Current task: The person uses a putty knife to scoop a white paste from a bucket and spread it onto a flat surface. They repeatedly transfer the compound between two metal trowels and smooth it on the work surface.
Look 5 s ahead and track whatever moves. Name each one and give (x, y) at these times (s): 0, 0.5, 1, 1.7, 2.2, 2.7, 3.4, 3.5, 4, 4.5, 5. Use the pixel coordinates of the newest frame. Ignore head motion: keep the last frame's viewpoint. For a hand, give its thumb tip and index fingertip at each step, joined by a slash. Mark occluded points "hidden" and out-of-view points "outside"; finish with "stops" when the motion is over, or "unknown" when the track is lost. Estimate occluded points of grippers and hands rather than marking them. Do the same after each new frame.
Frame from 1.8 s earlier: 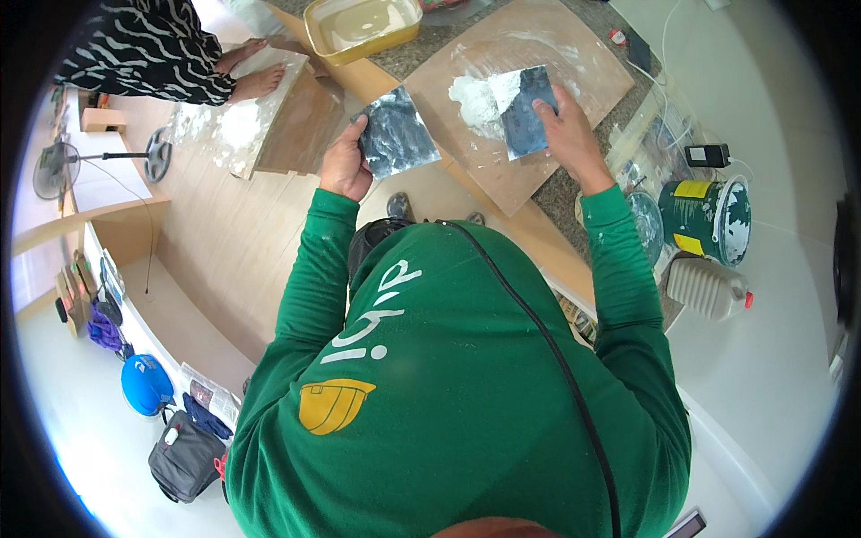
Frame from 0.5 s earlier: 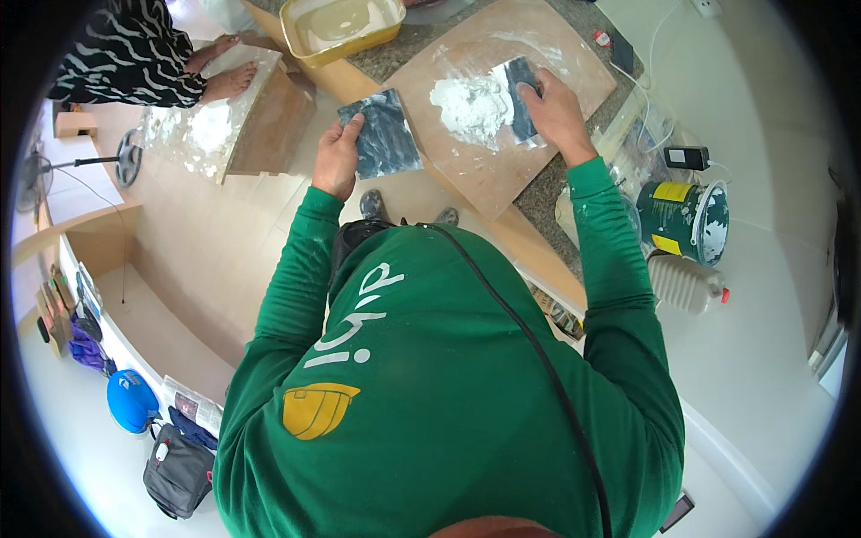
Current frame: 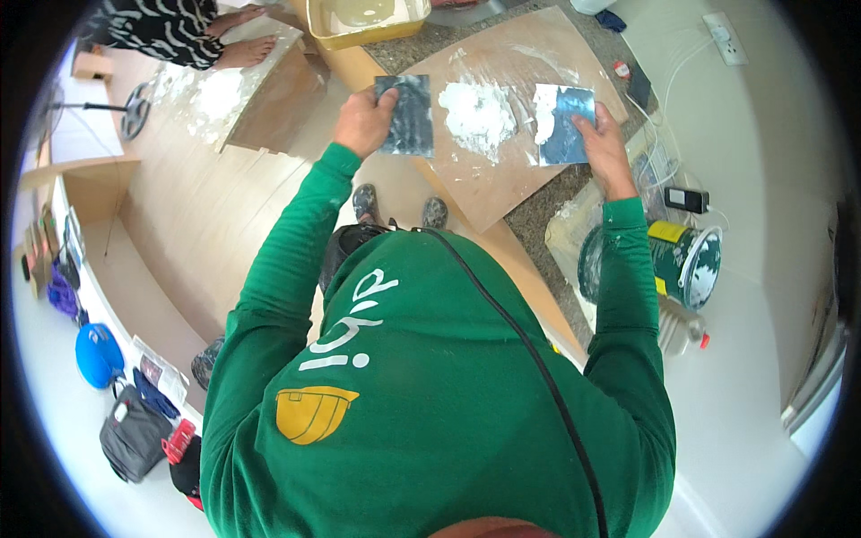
flat steel putty blade: (405, 116) (497, 100) (420, 136) (419, 133) (485, 101) (405, 132) (405, 134) (409, 134) (477, 118) (453, 114) (407, 131)
flat steel putty blade: (565, 125) (540, 129) (528, 108) (507, 119) (527, 185) (500, 101) (513, 141) (513, 117) (556, 161) (510, 198) (534, 113)
left hand: (395, 93)/(383, 101) (507, 69)/(477, 73) (401, 115)/(407, 118) (405, 114)/(396, 126) (490, 74)/(467, 81) (388, 108)/(395, 115) (379, 115)/(392, 120) (384, 117)/(396, 123) (471, 94)/(456, 103) (441, 87)/(430, 105) (389, 110)/(395, 124)
right hand: (572, 115)/(574, 105) (554, 119)/(551, 112) (532, 95)/(530, 87) (529, 126)/(517, 116) (542, 184)/(541, 174) (510, 130)/(503, 109) (540, 154)/(525, 138) (540, 137)/(524, 118) (563, 164)/(557, 157) (526, 204)/(526, 198) (547, 104)/(537, 92)

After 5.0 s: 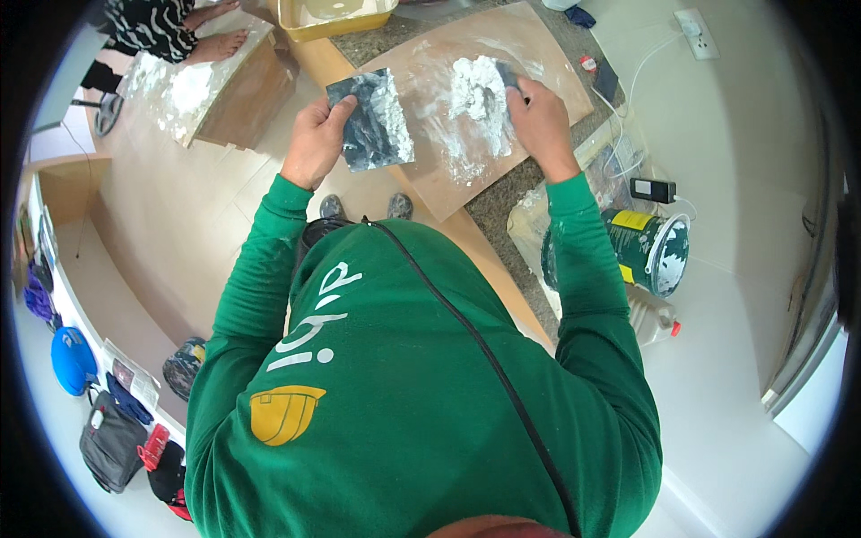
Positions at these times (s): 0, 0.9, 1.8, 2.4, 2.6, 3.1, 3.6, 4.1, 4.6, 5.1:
flat steel putty blade: (371, 120) (365, 124) (353, 157) (382, 118) (440, 121) (446, 121) (454, 105) (441, 84) (436, 128) (457, 117)
flat steel putty blade: (499, 105) (536, 130) (490, 116) (510, 121) (527, 90) (472, 135) (517, 145) (456, 122) (526, 100) (514, 161)
left hand: (355, 98)/(360, 113) (343, 107)/(354, 117) (324, 149)/(336, 152) (351, 100)/(370, 99) (410, 95)/(431, 95) (433, 94)/(459, 99) (428, 80)/(452, 87) (430, 76)/(439, 103) (415, 99)/(430, 112) (435, 86)/(457, 95)
right hand: (512, 96)/(503, 84) (547, 123)/(540, 115) (503, 131)/(476, 120) (534, 142)/(515, 116) (544, 121)/(546, 90) (505, 178)/(468, 140) (540, 187)/(528, 157) (473, 159)/(470, 133) (551, 85)/(531, 87) (530, 134)/(515, 142)

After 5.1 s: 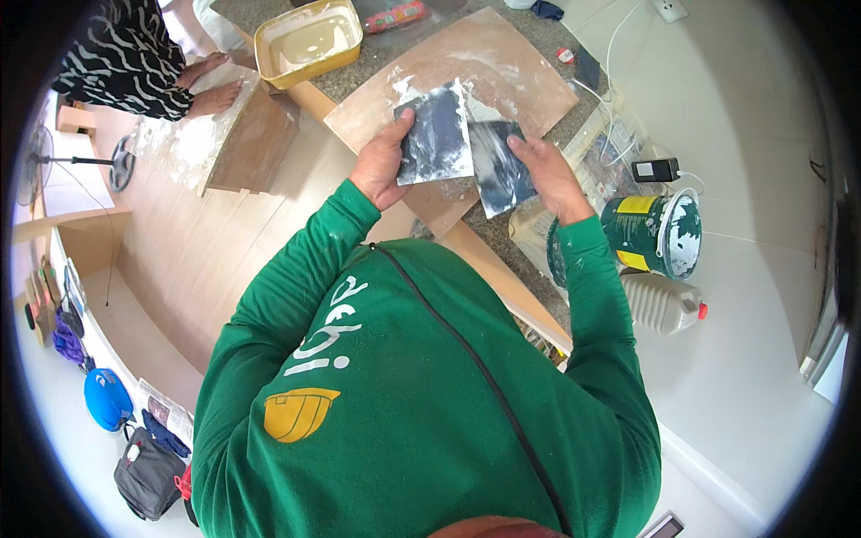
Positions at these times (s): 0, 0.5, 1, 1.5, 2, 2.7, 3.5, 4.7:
flat steel putty blade: (435, 134) (455, 123) (455, 95) (443, 77) (368, 135) (420, 97) (460, 65) (321, 132)
flat steel putty blade: (502, 167) (564, 130) (471, 172) (513, 141) (498, 131) (505, 184) (495, 174) (452, 209)
left hand: (407, 109)/(432, 114) (418, 104)/(437, 102) (417, 77)/(427, 78) (411, 78)/(432, 72) (348, 123)/(356, 119) (425, 75)/(406, 75) (445, 46)/(436, 65) (298, 121)/(309, 135)
right hand: (511, 137)/(501, 148) (574, 141)/(552, 130) (486, 171)/(485, 177) (539, 139)/(527, 134) (503, 123)/(513, 121) (526, 180)/(519, 177) (530, 174)/(517, 164) (462, 210)/(459, 219)

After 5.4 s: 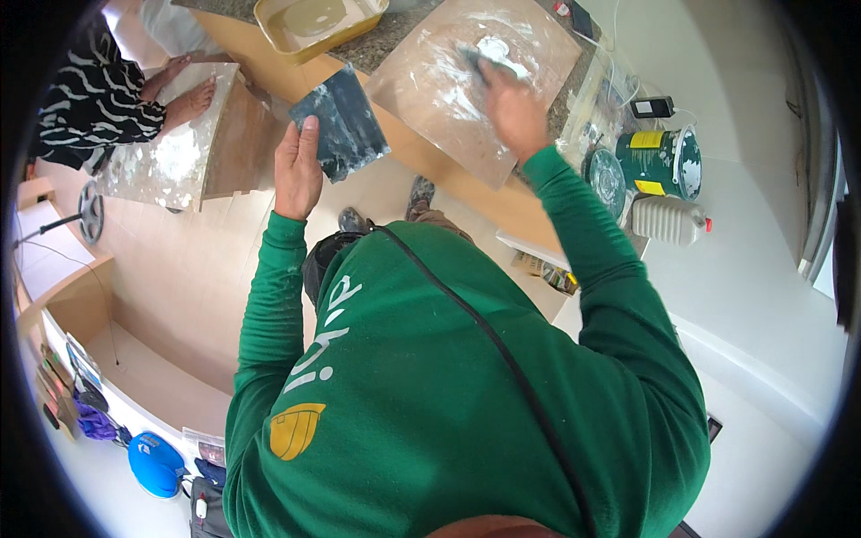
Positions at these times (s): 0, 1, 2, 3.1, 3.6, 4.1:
flat steel putty blade: (339, 124) (349, 119) (366, 127) (361, 140) (366, 139) (383, 111)
flat steel putty blade: (472, 63) (521, 98) (460, 49) (497, 51) (482, 58) (501, 88)
left hand: (312, 121)/(325, 127) (315, 118)/(331, 111) (334, 132)/(349, 134) (317, 143)/(337, 129) (327, 142)/(342, 127) (343, 105)/(363, 95)
right hand: (490, 86)/(487, 67) (519, 108)/(516, 102) (484, 69)/(471, 56) (511, 54)/(488, 43) (504, 75)/(480, 61) (523, 93)/(496, 89)

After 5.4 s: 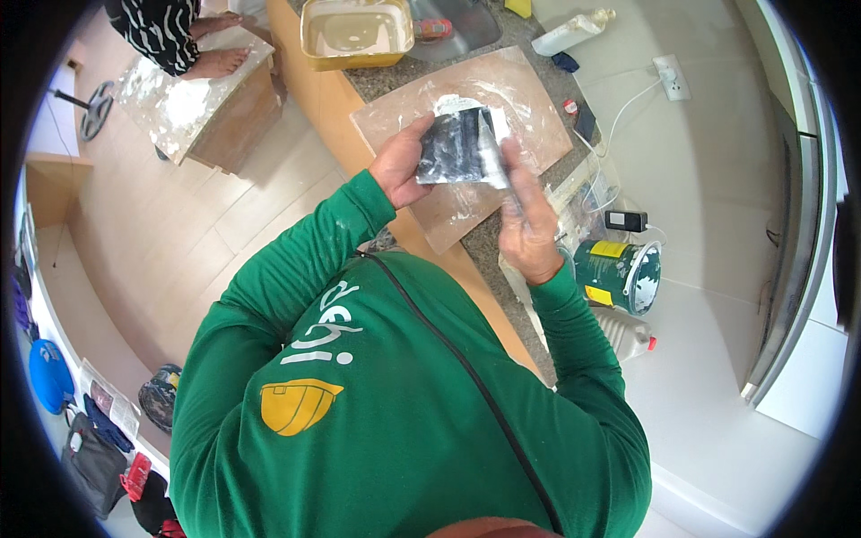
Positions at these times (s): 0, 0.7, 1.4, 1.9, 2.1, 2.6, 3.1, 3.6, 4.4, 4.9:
flat steel putty blade: (457, 147) (439, 122) (458, 165) (460, 155) (466, 150) (434, 106) (461, 168) (359, 152) (334, 179) (330, 185)
flat steel putty blade: (511, 182) (453, 167) (511, 165) (551, 166) (526, 168) (518, 191) (535, 147) (527, 192) (440, 84) (442, 156)
left hand: (430, 115)/(457, 122) (428, 104)/(424, 118) (444, 124)/(469, 138) (434, 121)/(447, 128) (437, 119)/(447, 131) (391, 94)/(416, 97) (452, 153)/(461, 139) (332, 136)/(344, 127) (301, 176)/(314, 167) (298, 181)/(309, 173)
right hand: (505, 196)/(503, 160) (474, 197)/(471, 176) (526, 153)/(505, 152) (572, 175)/(565, 160) (539, 178)/(535, 164) (544, 189)/(538, 177) (563, 145)/(560, 133) (541, 184)/(540, 181) (436, 74)/(429, 64) (461, 145)/(450, 141)

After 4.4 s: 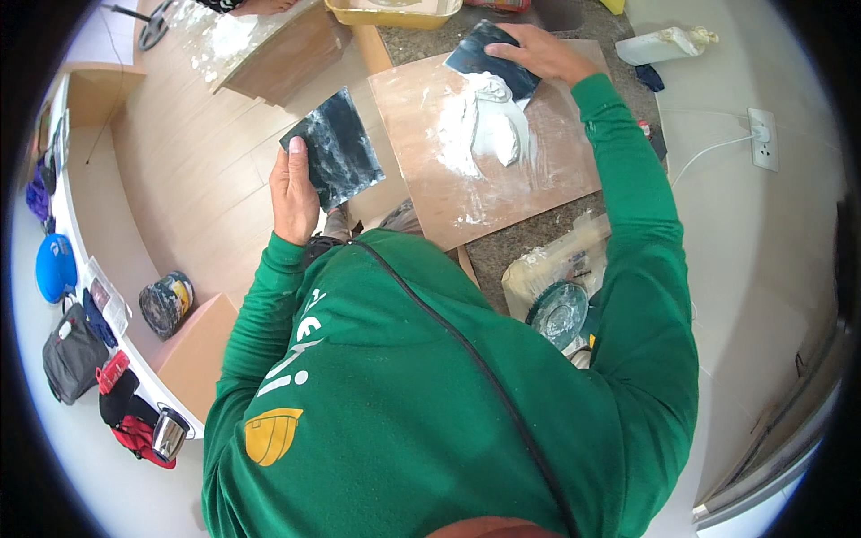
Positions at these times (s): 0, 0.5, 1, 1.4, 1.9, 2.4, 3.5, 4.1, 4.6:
flat steel putty blade: (334, 148) (331, 152) (418, 135) (503, 158) (456, 145) (364, 101) (338, 96) (331, 112) (326, 124)
flat steel putty blade: (492, 62) (470, 146) (579, 172) (503, 237) (537, 232) (475, 202) (511, 170) (515, 168) (506, 187)
left hand: (295, 140)/(318, 130) (292, 144)/(314, 134) (396, 96)/(420, 108) (502, 120)/(528, 145) (430, 91)/(465, 109) (331, 66)/(363, 65) (304, 63)/(338, 61) (295, 80)/(328, 78) (290, 91)/(324, 88)
right hand: (487, 50)/(486, 38) (495, 139)/(486, 131) (585, 205)/(590, 176) (507, 261)/(504, 215) (530, 251)/(537, 233) (479, 208)/(482, 196) (537, 186)/(529, 158) (515, 186)/(510, 158) (539, 208)/(520, 183)

